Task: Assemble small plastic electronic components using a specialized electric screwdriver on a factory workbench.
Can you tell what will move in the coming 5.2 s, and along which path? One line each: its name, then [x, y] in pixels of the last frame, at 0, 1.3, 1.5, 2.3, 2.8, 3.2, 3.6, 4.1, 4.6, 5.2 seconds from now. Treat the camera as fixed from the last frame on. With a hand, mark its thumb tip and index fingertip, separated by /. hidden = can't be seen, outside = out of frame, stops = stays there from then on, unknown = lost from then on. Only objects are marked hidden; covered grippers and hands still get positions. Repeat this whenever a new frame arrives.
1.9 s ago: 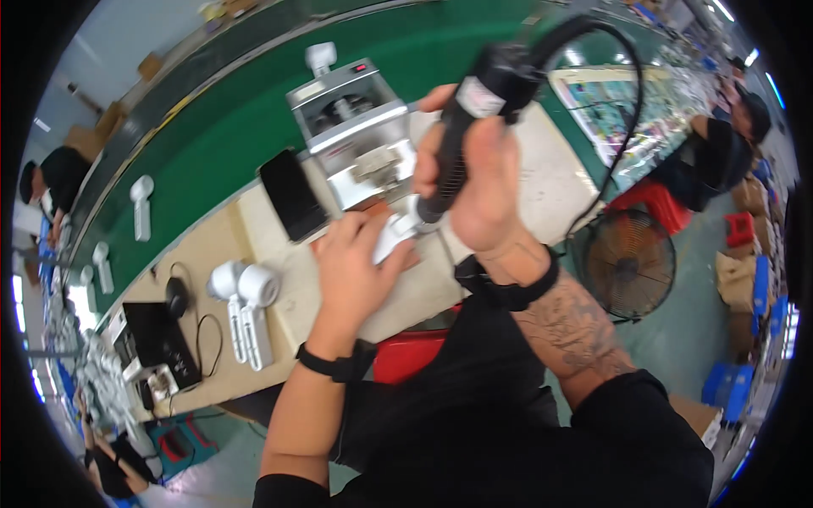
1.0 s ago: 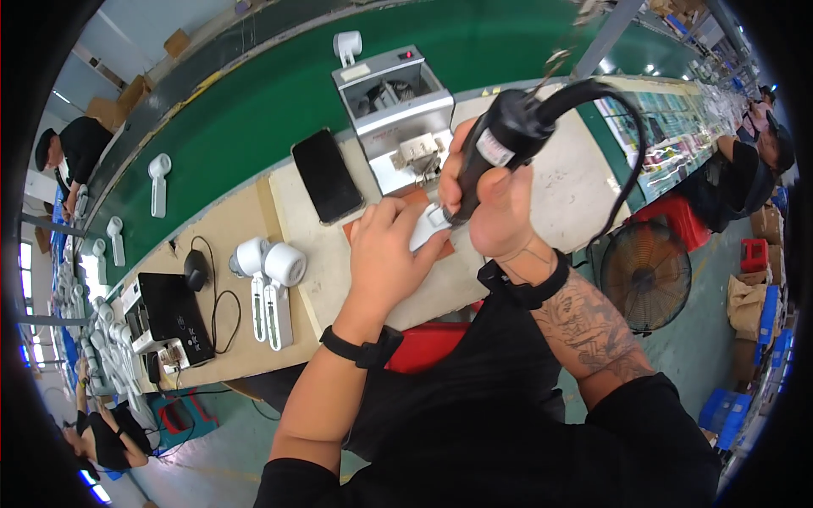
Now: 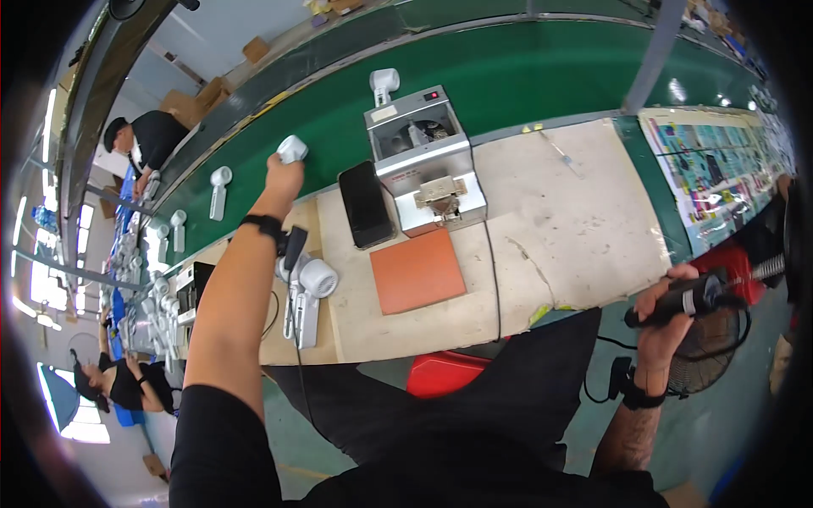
black electric screwdriver: [680, 301] [610, 371] [611, 372] [522, 329] [555, 319] [577, 304] [609, 294] [611, 288] stops
black smartphone: [366, 204] [351, 202] [349, 203] [349, 202] [353, 217] stops
left hand: [301, 163]/[283, 156] [367, 222]/[337, 209] [370, 225]/[338, 211] [368, 224]/[340, 214] [370, 258]/[356, 252] [453, 367]/[448, 374] [457, 347]/[453, 354] [460, 349]/[457, 355] [466, 352]/[463, 359] [463, 361]/[461, 368]
right hand: [694, 320]/[677, 271] [583, 396]/[606, 361] [583, 399]/[605, 365] [500, 354]/[514, 332] [534, 347]/[549, 311] [550, 326]/[565, 297] [565, 318]/[576, 292] [571, 308]/[576, 287] stops

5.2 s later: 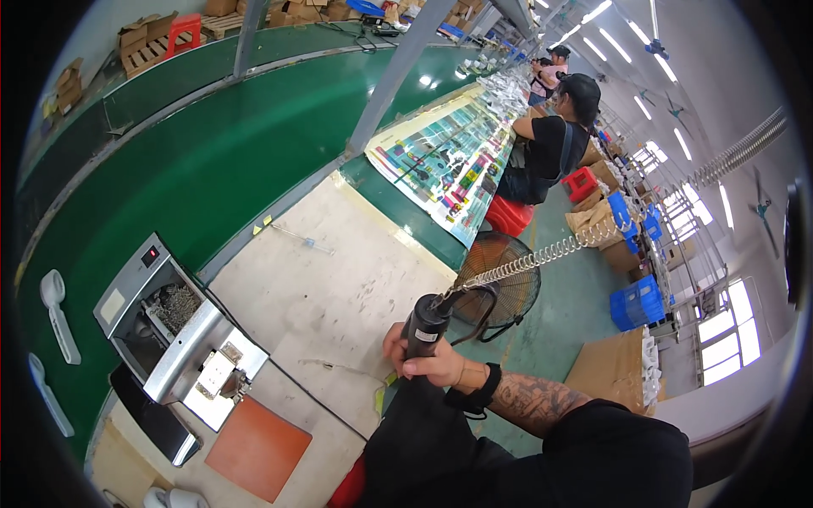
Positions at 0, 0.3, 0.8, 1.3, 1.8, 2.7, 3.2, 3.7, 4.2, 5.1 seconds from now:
black electric screwdriver: [424, 328] [425, 328] [420, 331] [416, 333] [421, 387] [554, 359] [538, 385] [529, 443] [540, 505] outside
left hand: [338, 454]/[342, 460] [337, 460]/[342, 465] [336, 469]/[340, 474] [324, 489]/[329, 493] [407, 488]/[405, 490] outside/[388, 478] outside/[379, 474] outside outside outside/[295, 505]
right hand: [407, 371]/[392, 353] [407, 372]/[392, 352] [404, 373]/[395, 354] [405, 376]/[399, 354] [446, 422]/[414, 388] [610, 398]/[508, 445] [605, 417]/[467, 463] [599, 457]/outside outside outside

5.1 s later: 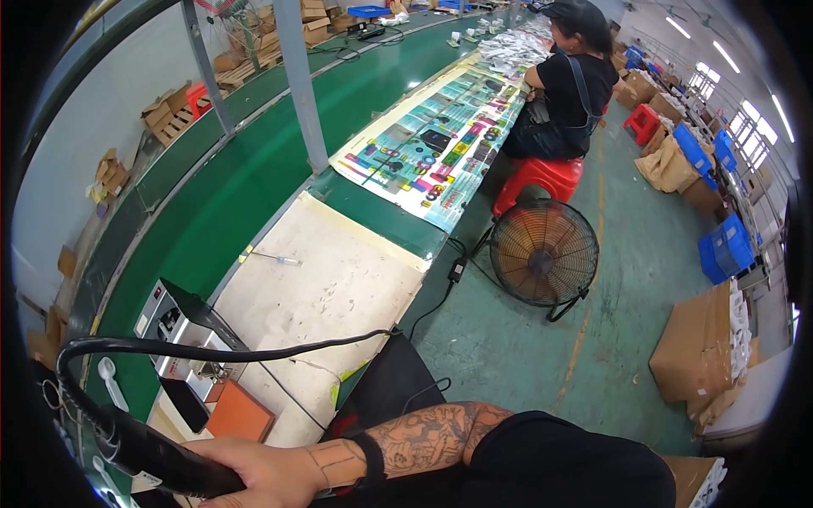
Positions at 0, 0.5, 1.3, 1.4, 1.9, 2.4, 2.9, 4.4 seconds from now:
black electric screwdriver: [168, 462] [171, 464] [174, 453] [172, 455] [180, 467] [183, 465] [180, 464] [168, 428]
left hand: [244, 485]/[262, 471] [244, 480]/[259, 466] [256, 489]/[264, 464] [258, 489]/[265, 465] [267, 492]/[263, 466] [289, 484]/[276, 458] [304, 479]/[283, 454] [238, 472]/[241, 455]
right hand: outside/[174, 484] outside/[188, 491] outside/[189, 479] outside/[190, 485] outside/[194, 492] outside/[194, 482] outside/[190, 482] [190, 481]/[161, 436]

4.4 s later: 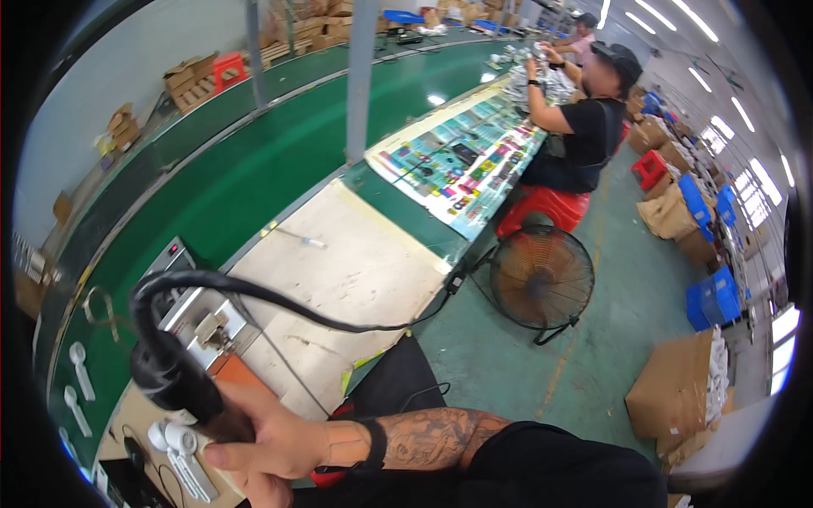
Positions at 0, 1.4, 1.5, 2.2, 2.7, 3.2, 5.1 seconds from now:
black electric screwdriver: [191, 391] [219, 325] [219, 335] [223, 303] [246, 332] [254, 326] [422, 283]
left hand: [249, 448]/[254, 429] [258, 427]/[248, 424] [254, 428]/[245, 426] [251, 439]/[240, 444] [271, 437]/[261, 442] [195, 377]/[194, 370] [91, 375]/[86, 381]
right hand: [214, 457]/[174, 399] [252, 268]/[195, 340] [246, 274]/[192, 343] [223, 295]/[194, 344] [262, 320]/[230, 358] [293, 284]/[243, 332] [379, 302]/[393, 304]

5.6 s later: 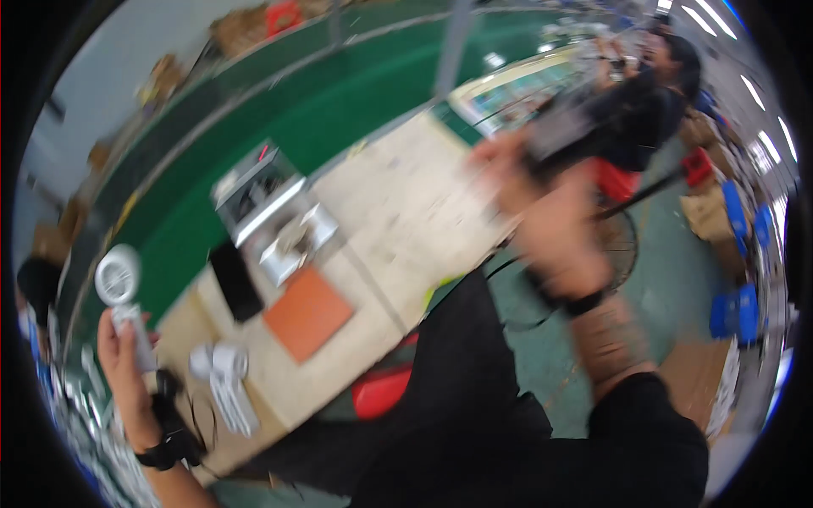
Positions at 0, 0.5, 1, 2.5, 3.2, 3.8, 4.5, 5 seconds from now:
black electric screwdriver: [591, 127] [483, 154] [332, 208] [433, 338] [444, 370] [422, 371] [408, 345] [412, 370]
white handheld mini fan: [124, 302] [301, 316] [281, 292] [356, 300] [369, 291] [364, 290] [360, 279] [347, 290]
left hand: [133, 318]/[136, 305] [335, 336]/[332, 330] [337, 292]/[320, 278] [341, 312]/[325, 297] [340, 315]/[330, 297] [331, 313]/[325, 292] [332, 311]/[326, 289] [346, 311]/[334, 287]

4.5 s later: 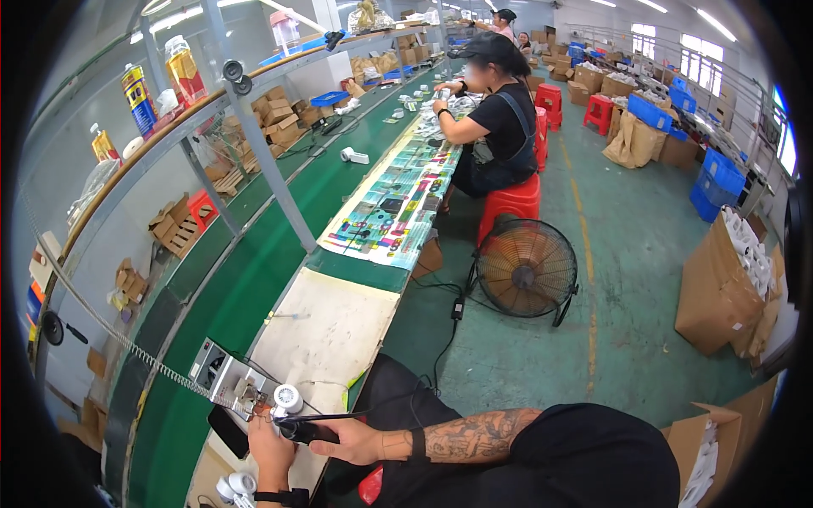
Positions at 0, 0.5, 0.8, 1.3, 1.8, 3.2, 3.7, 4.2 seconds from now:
black electric screwdriver: [302, 431] [327, 449] [330, 371] [231, 346] [209, 371] [220, 375] [219, 385] [210, 371]
white handheld mini fan: [285, 405] [275, 415] [279, 407] [281, 416] [270, 418] stops
right hand: [316, 448]/[301, 429] [340, 463]/[325, 443] [330, 377]/[324, 382] [232, 330]/[216, 330] [209, 361]/[204, 368] [219, 363]/[214, 372] [219, 384]/[223, 387] [208, 362]/[205, 366]

